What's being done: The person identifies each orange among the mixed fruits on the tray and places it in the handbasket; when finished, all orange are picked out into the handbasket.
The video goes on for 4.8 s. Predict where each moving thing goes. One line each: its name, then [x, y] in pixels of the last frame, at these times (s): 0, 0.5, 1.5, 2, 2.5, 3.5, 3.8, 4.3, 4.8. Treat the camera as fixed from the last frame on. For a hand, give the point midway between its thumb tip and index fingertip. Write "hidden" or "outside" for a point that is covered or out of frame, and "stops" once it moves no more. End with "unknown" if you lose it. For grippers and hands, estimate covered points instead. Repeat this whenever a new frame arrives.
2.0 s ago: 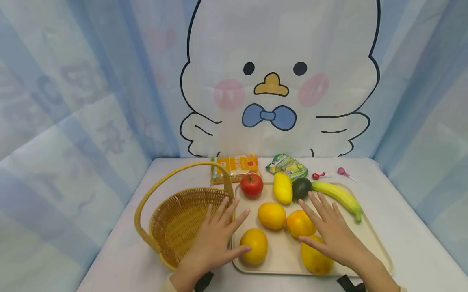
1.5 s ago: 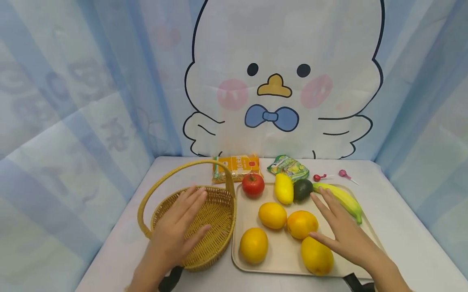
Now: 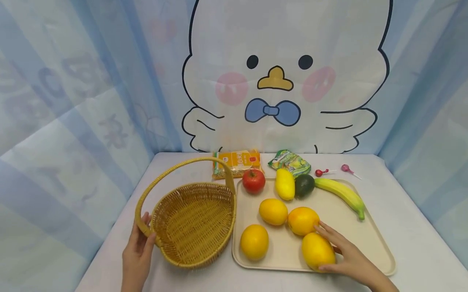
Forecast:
yellow-orange orange: [318, 251] [319, 252] [322, 246] [326, 243] [327, 237] [312, 228] [307, 226] [303, 226] [298, 224]
right hand: [313, 243] [315, 248] [319, 242] [322, 238] [322, 234] [309, 226] [306, 224] [301, 224] [295, 223]

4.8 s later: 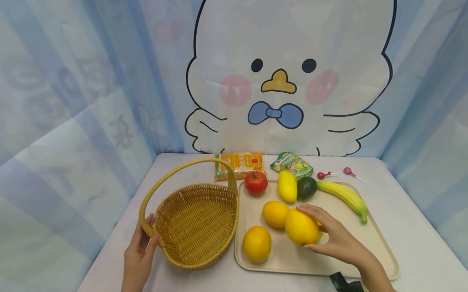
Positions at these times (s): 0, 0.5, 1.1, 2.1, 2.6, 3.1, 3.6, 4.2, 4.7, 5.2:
yellow-orange orange: [302, 226] [297, 225] [291, 223] [276, 221] [271, 220] [268, 219] [265, 217] [260, 216] [253, 216] [244, 217]
right hand: [298, 225] [293, 223] [289, 221] [273, 221] [269, 219] [266, 219] [262, 216] [258, 215] [252, 215] [244, 217]

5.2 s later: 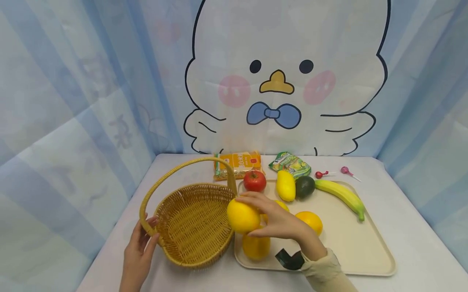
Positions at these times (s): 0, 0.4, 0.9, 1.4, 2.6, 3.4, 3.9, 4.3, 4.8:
yellow-orange orange: [244, 216] [232, 220] [222, 222] [218, 224] [205, 232] [202, 238] [202, 241] stops
right hand: [243, 215] [231, 221] [221, 224] [215, 225] [202, 231] [199, 237] [200, 239] stops

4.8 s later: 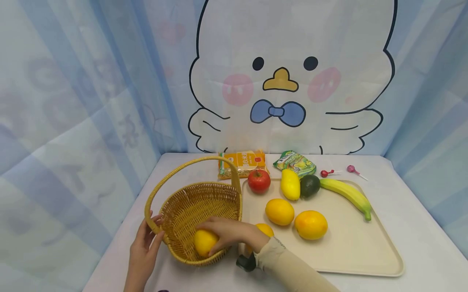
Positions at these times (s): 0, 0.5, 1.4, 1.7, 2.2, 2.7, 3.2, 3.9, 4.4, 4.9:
right hand: [204, 240] [201, 238] [200, 231] unknown

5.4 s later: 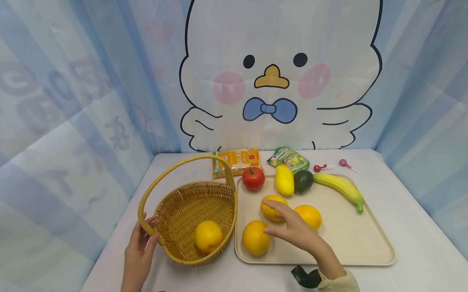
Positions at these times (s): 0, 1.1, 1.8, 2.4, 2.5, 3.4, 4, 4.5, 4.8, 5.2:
yellow-orange orange: [256, 238] [256, 238] [256, 239] [260, 232] [262, 229] [269, 202] [268, 197] [262, 196] [257, 196] [252, 196]
right hand: [264, 214] [253, 232] [254, 234] [257, 228] [259, 224] [267, 198] [265, 194] [259, 193] [254, 192] [248, 192]

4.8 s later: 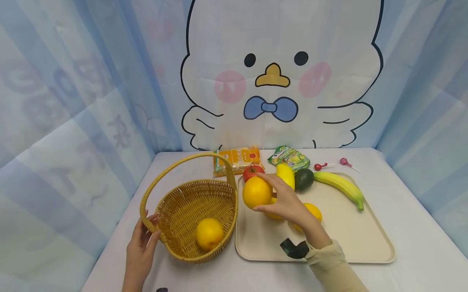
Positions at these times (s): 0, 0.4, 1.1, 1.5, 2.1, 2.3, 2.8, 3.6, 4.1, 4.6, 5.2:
yellow-orange orange: [257, 193] [252, 193] [240, 195] [232, 197] [219, 206] [214, 209] [202, 218] [190, 230] [185, 234] [182, 237] [186, 240]
right hand: [255, 190] [249, 190] [238, 192] [230, 196] [216, 204] [211, 207] [199, 215] [186, 228] [182, 232] [179, 237] [182, 239]

